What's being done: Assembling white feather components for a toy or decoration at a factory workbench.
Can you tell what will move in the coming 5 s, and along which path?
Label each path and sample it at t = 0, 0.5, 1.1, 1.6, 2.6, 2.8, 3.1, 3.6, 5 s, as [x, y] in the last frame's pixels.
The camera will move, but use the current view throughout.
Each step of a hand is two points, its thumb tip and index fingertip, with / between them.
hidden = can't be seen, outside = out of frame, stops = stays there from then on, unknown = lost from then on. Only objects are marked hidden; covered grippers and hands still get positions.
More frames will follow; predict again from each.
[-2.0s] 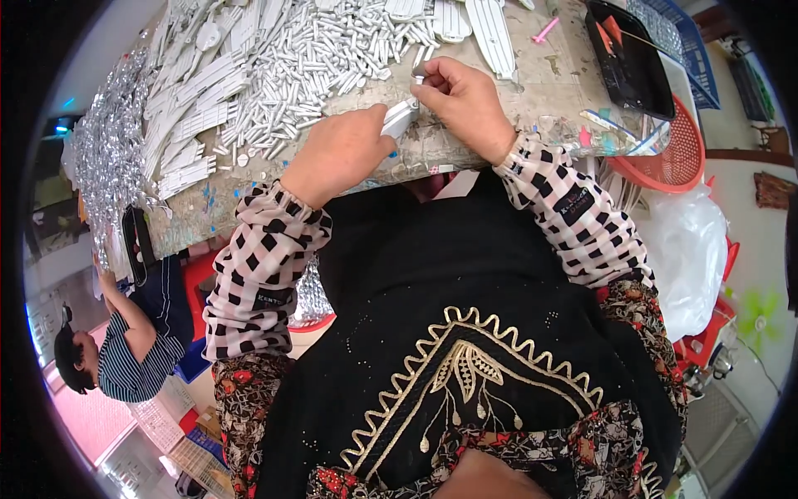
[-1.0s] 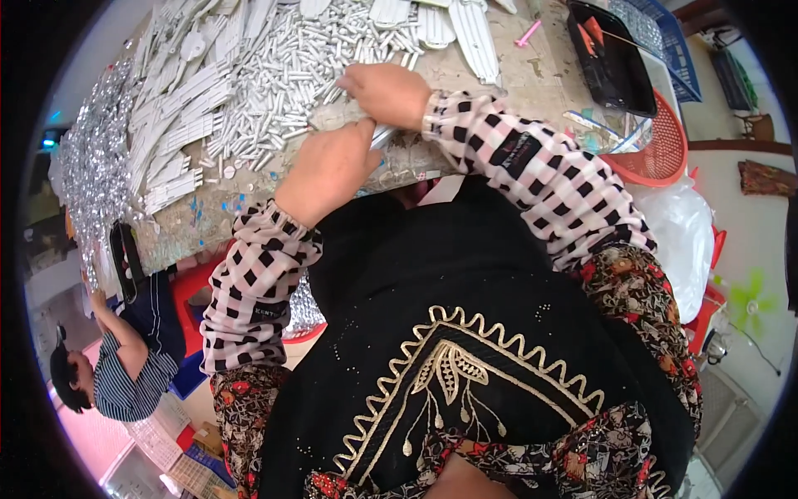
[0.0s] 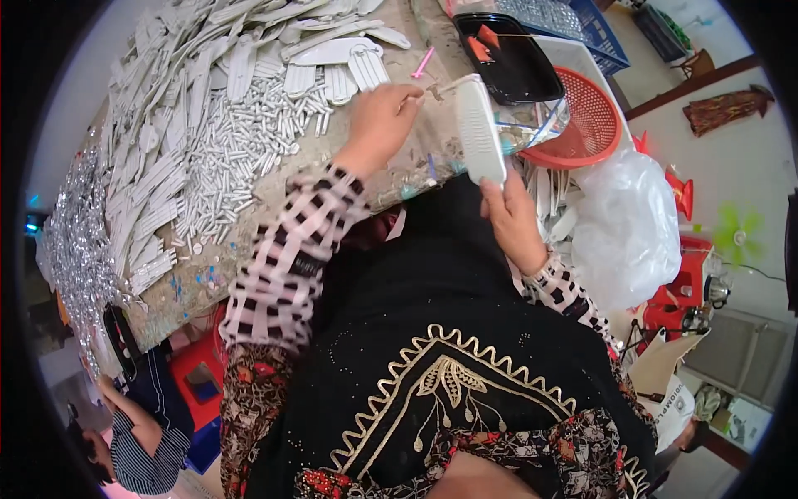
white plastic clip assembly: [479, 131] [563, 54] [483, 55] [576, 138] hidden hidden hidden hidden hidden
pink plastic stick: [424, 61] [421, 45] [335, 129] [346, 126] [331, 149] stops
white oblong plastic blade: [369, 71] [369, 71] [369, 71] [369, 71] [368, 80] [371, 83] [358, 90] [326, 181] [325, 167]
left hand: [416, 97]/[415, 94] [410, 48]/[410, 46] [310, 140]/[313, 128] [355, 159]/[359, 141] [276, 224]/[273, 205] [267, 227]/[265, 210] [302, 190]/[305, 178] [256, 184]/[267, 182] [211, 218]/[216, 201]
right hand: [487, 181]/[487, 179] [527, 117]/[534, 103] [491, 141]/[504, 130] [571, 192]/[581, 185] [366, 80]/[378, 62] [360, 76]/[375, 58] [347, 84]/[348, 81] [332, 147]/[314, 160] [306, 191]/[302, 176]

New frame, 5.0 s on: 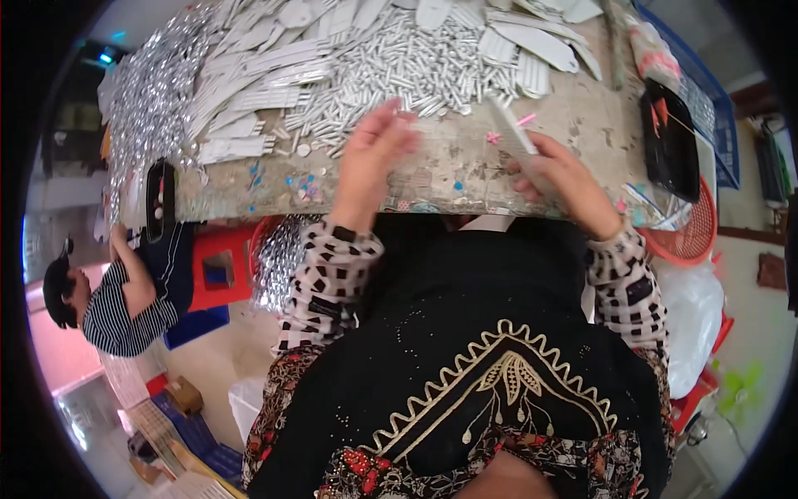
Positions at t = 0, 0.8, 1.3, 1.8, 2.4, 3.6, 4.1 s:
white oblong plastic blade: [516, 137] [575, 150] [580, 136] [472, 132] [501, 140] [507, 145] [494, 175]
white pronged plastic strip: [237, 150] [242, 163] [299, 164] [439, 161] [462, 163] [571, 159] hidden
white pronged plastic strips: hidden hidden [277, 160] [400, 153] stops
left hand: [395, 122]/[399, 106] [248, 171]/[250, 157] [299, 179]/[306, 161] [412, 183]/[435, 165] [389, 88]/[426, 73] [499, 99]/[524, 90] [526, 168]/[516, 108]
right hand: [534, 160]/[519, 139] [582, 167]/[594, 147] [569, 173]/[588, 143] [463, 168]/[464, 145] [486, 189]/[485, 148] [522, 189]/[540, 120] [552, 185]/[568, 133]

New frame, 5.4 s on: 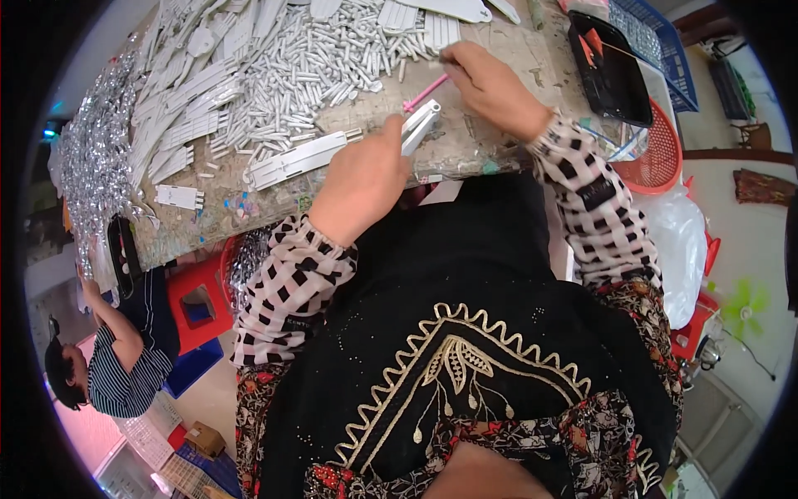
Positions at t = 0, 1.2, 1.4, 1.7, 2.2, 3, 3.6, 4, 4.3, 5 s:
white oblong plastic blade: [421, 130] [433, 122] [442, 127] [472, 117] [625, 80] [670, 193] hidden hidden hidden hidden
white pronged plastic strip: [415, 120] [429, 115] [439, 118] hidden hidden hidden hidden hidden hidden hidden
triangular watermelon slice: [594, 41] [594, 41] [594, 41] [594, 41] [594, 41] [594, 41] [594, 41] [594, 41] [594, 41] [601, 22]
left hand: [400, 157]/[391, 142] [409, 147]/[411, 127] [417, 147]/[413, 120] [482, 107]/[468, 82] [478, 111]/[482, 104] [499, 125]/[504, 118] [497, 127]/[503, 116] [497, 121]/[503, 113] [501, 126]/[507, 116] [515, 119]/[518, 112]
right hand: [449, 75]/[445, 65] [418, 60]/[427, 65] [438, 50]/[443, 54] [478, 182]/[465, 169] [630, 148]/[640, 140] [648, 228]/[656, 225] [637, 179]/[628, 183] [662, 41]/[661, 37] [656, 54]/[654, 53] [663, 81]/[661, 79]

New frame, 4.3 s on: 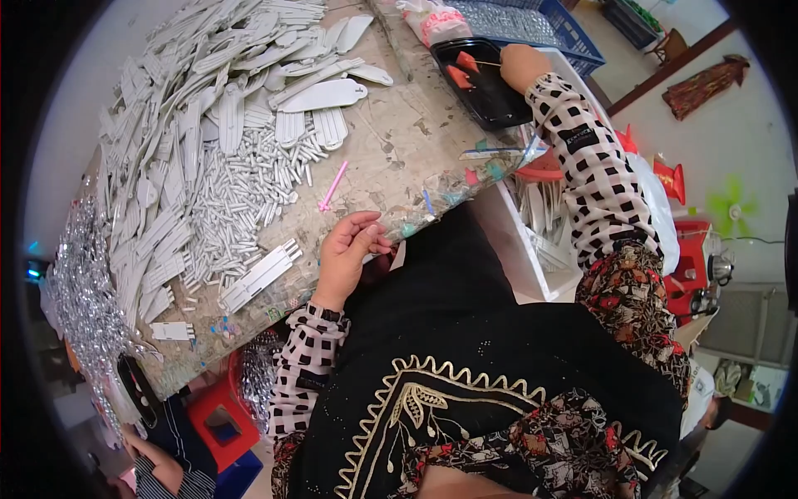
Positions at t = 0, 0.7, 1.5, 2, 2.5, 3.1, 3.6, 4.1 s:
wooden skewer: [489, 64] [491, 74] [494, 73] [531, 75] [622, 205] [670, 227] [688, 230] [532, 88]
triangular watermelon slice: [466, 61] [464, 54] [466, 53] [499, 54] [595, 277] hidden hidden hidden
left hand: [372, 228]/[378, 214] [380, 217]/[385, 206] [390, 214]/[395, 203] [412, 184]/[414, 176] [431, 168]/[431, 162] [436, 161]/[434, 157] unknown
right hand: [508, 63]/[509, 62] [520, 89]/[520, 87] [524, 88]/[522, 84] [573, 92]/[574, 86] [645, 129]/[651, 117] [672, 129]/[670, 140] [672, 134]/[672, 141] [602, 98]/[598, 86]

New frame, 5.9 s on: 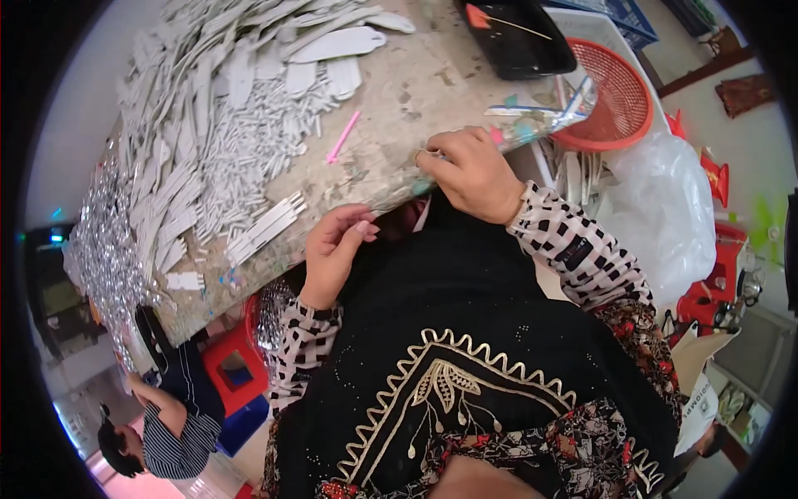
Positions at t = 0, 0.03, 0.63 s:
left hand: [357, 222]/[362, 206] [347, 234]/[352, 217] [256, 303]/[256, 292]
right hand: [445, 163]/[424, 150] [431, 174]/[409, 162] [364, 71]/[361, 61]

